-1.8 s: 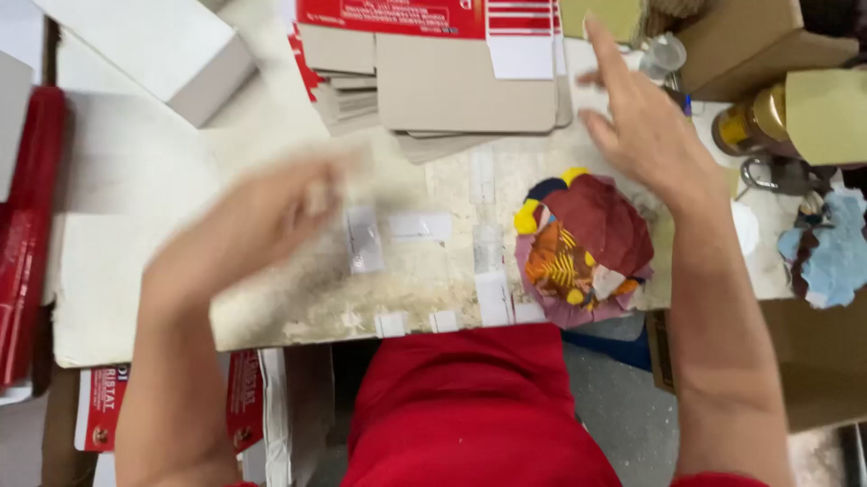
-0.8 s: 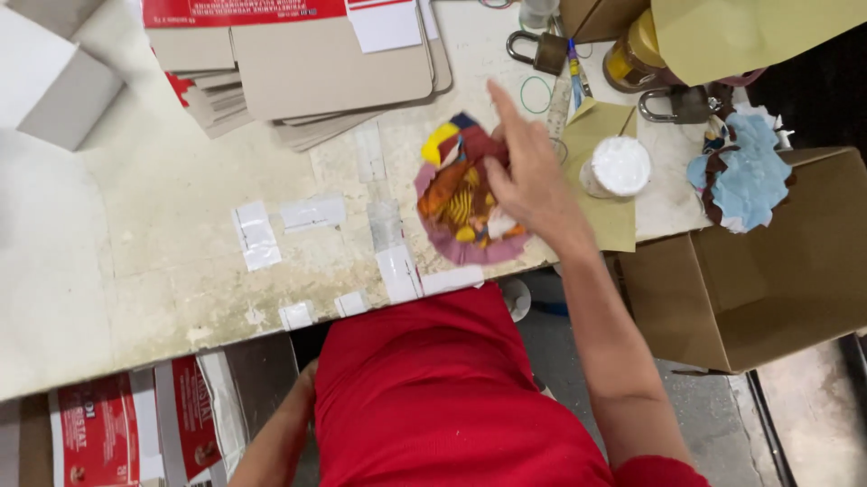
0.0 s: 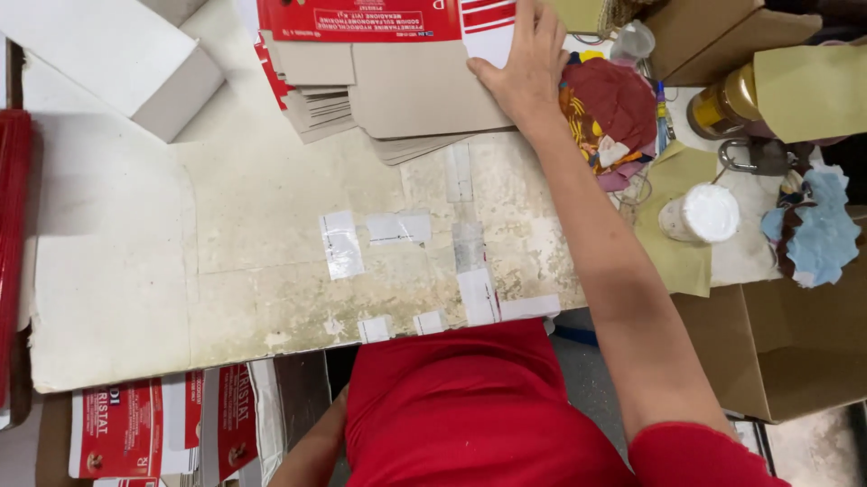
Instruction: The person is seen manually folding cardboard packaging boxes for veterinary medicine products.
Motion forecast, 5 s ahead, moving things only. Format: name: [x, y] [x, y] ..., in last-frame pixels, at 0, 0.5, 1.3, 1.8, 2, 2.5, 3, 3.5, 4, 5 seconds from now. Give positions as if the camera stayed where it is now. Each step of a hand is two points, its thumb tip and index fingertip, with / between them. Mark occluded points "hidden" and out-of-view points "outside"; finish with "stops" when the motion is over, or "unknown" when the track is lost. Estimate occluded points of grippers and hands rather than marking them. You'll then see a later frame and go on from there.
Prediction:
red and white medicine carton: [413, 38] [468, 165] [461, 266] [446, 281] [452, 276] [458, 314] [457, 304] [453, 297] [465, 288] [438, 304]
left hand: [315, 368]/[331, 374] [334, 373]/[347, 382] [359, 370]/[365, 378] [304, 242]/[280, 212] [370, 239]/[355, 194] [342, 258]/[343, 213] [330, 258]/[353, 241] [345, 287]/[284, 236] [394, 283]/[365, 242] [394, 294]/[345, 267]
right hand: [473, 64]/outside [589, 177]/[650, 102] [562, 240]/[601, 187] [526, 223]/[553, 161] [503, 228]/[530, 167] [590, 191]/[645, 124] [586, 225]/[605, 172] [528, 247]/[569, 190] [740, 255]/[712, 222] [569, 216]/[551, 212]

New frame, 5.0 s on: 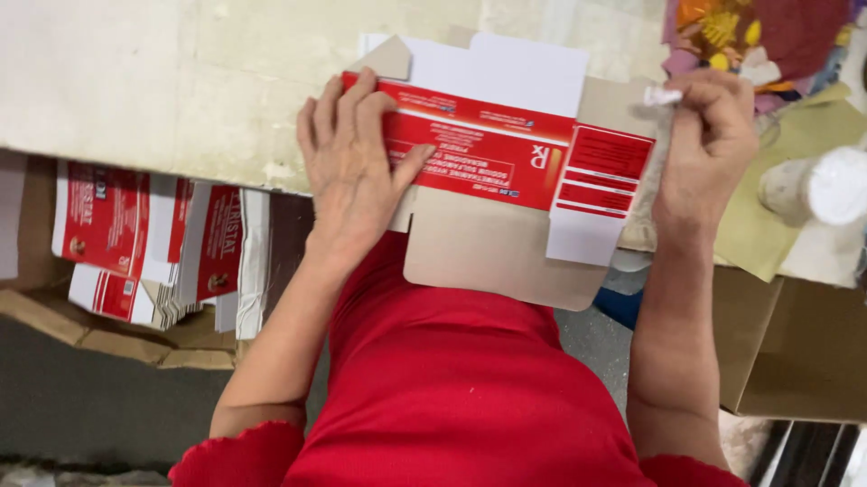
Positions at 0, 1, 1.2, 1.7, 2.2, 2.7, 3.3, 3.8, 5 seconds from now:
red and white medicine carton: [494, 165] [488, 177] [490, 187] [517, 222] [542, 231] [476, 173] [490, 125] [488, 178] hidden
red and white medicine carton: outside outside outside outside outside outside outside outside [500, 138]
left hand: [434, 146]/[386, 92] [500, 57]/outside [504, 85]/[522, 42] [561, 250]/[554, 240] [579, 220]/[558, 211] [460, 99]/[449, 85] [488, 102]/[515, 47] [479, 121]/[500, 56] [357, 60]/[389, 35]
right hand: [680, 108]/[662, 94] [618, 115]/[766, 66] [559, 176]/[634, 59] [609, 99]/outside [714, 90]/[807, 2] [608, 82]/[667, 23] outside [583, 142]/[592, 33] [683, 20]/outside

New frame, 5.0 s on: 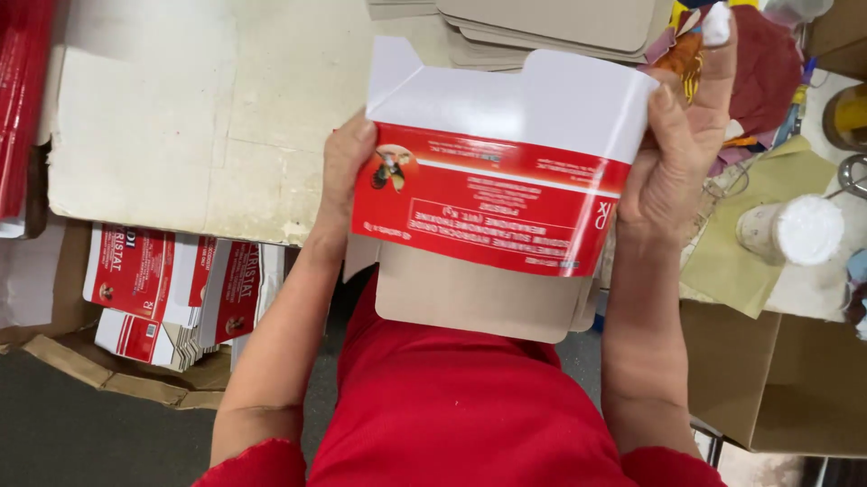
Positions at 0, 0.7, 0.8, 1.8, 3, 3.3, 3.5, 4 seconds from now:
red and white medicine carton: [494, 196] [461, 188] [461, 184] [497, 194] [469, 193] [490, 195] [499, 225] [511, 255]
left hand: [366, 124]/[394, 100] [357, 134]/[344, 66] [371, 142]/[352, 63] [457, 206]/[404, 130] [456, 190]/[469, 116] [492, 74]/[506, 51] [496, 112]/[496, 99] [529, 253]/[514, 251]
right hand: [653, 90]/[712, 18] [539, 168]/[628, 100] [532, 168]/[615, 95] [669, 158]/[650, 132] [558, 170]/[615, 108] [594, 160]/[703, 131] [543, 213]/[590, 116] [525, 176]/[516, 39]

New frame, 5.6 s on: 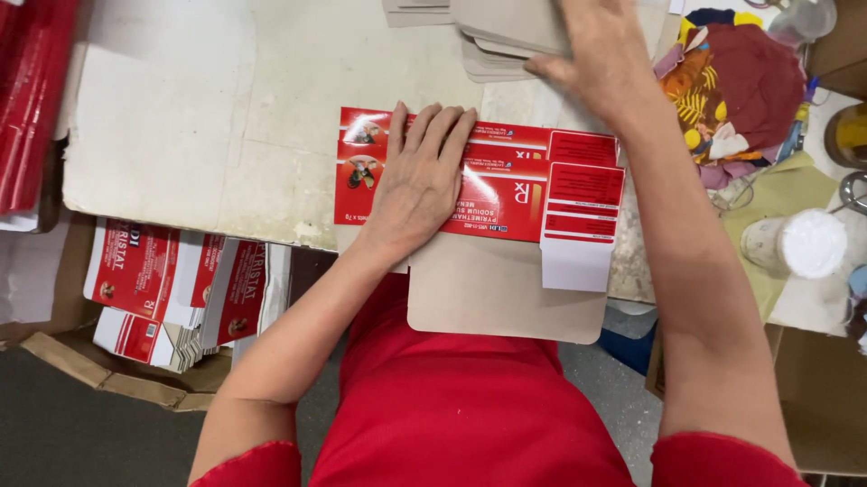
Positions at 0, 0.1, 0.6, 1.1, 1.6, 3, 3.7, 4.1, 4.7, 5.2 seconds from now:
red and white medicine carton: hidden [537, 19] [469, 167] [459, 191] [488, 200] [485, 206] [483, 210] [483, 209] [488, 210] [479, 213]
left hand: [454, 158]/[466, 106] [453, 157]/[465, 105] [414, 176]/[413, 154] [298, 108]/[338, 90] [357, 125]/[384, 112] [456, 216]/[396, 123] [455, 218]/[394, 131] [456, 216]/[396, 133] [454, 219]/[393, 158] [467, 148]/[488, 77]

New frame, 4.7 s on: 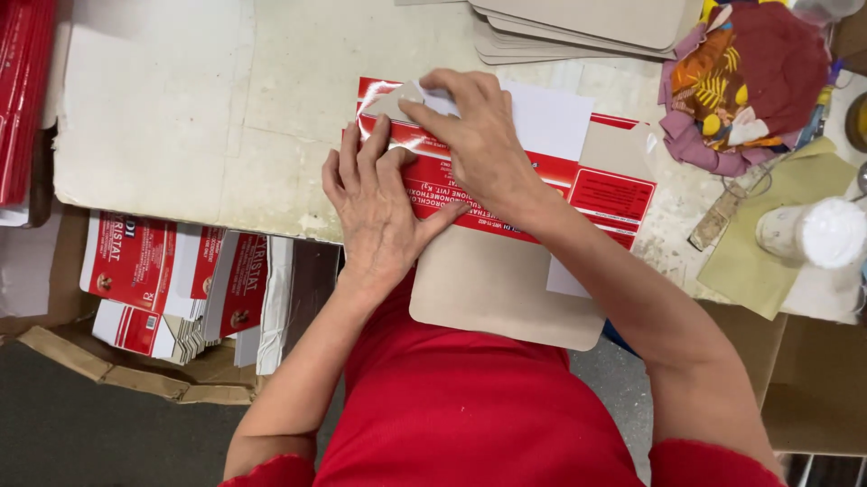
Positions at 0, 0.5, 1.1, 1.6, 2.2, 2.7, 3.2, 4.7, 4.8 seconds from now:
red and white medicine carton: [501, 200] [495, 204] [509, 229] [537, 248] [504, 245] [481, 218] [488, 213] hidden hidden
red and white medicine carton: [583, 19] [583, 19] [583, 19] [583, 19] [583, 19] [583, 19] [560, 4] [458, 182] [451, 186]
left hand: [466, 210]/[402, 147] [484, 137]/[508, 60] [532, 221]/[500, 201] [558, 248]/[541, 243] [529, 200]/[507, 197] [463, 153]/[493, 111] [467, 152]/[492, 101] [260, 96]/[325, 50] [247, 98]/[327, 47]
right hand: [457, 128]/[407, 105] [586, 166]/[663, 124] [575, 219]/[620, 105] [543, 160]/[519, 13] [710, 162]/[764, 87] [561, 131]/[587, 72] [532, 48]/outside [594, 90]/outside [575, 94]/outside

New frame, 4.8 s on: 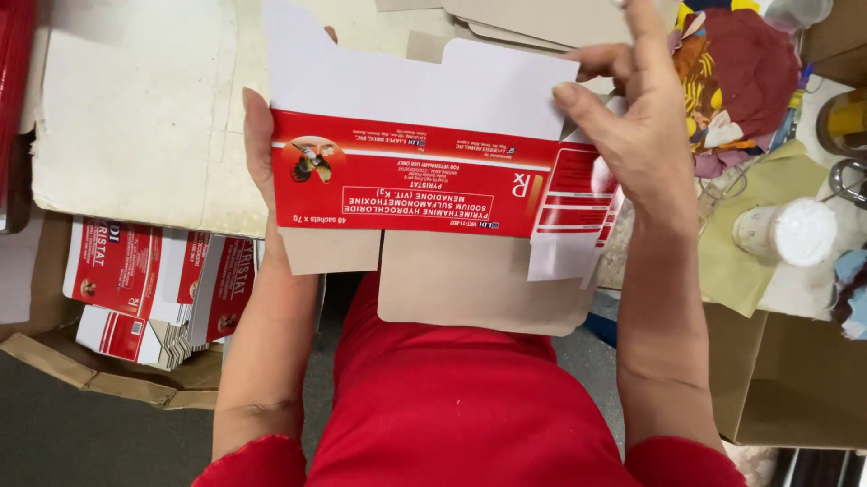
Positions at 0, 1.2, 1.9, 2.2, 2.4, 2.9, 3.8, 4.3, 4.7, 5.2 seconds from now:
red and white medicine carton: [444, 187] [466, 177] [503, 188] [502, 189] [501, 191] [485, 206] [510, 253] [534, 255] [549, 249] [472, 212]
left hand: [244, 99]/[323, 51] [374, 125]/[339, 35] [454, 208]/[396, 108] [455, 206]/[389, 111] [453, 204]/[387, 114] [453, 200]/[390, 156] [512, 155]/[512, 127] [542, 245]/[518, 249] [554, 229]/[532, 224] [443, 155]/[457, 105]
right hand: [563, 99]/outside [537, 175]/[644, 106] [662, 145]/[670, 111] [676, 156]/[657, 122] [679, 171]/[648, 144] [425, 146]/[384, 100] [570, 230]/[622, 122] [528, 162]/[500, 21] [617, 175]/[626, 45] [570, 151]/[598, 97]

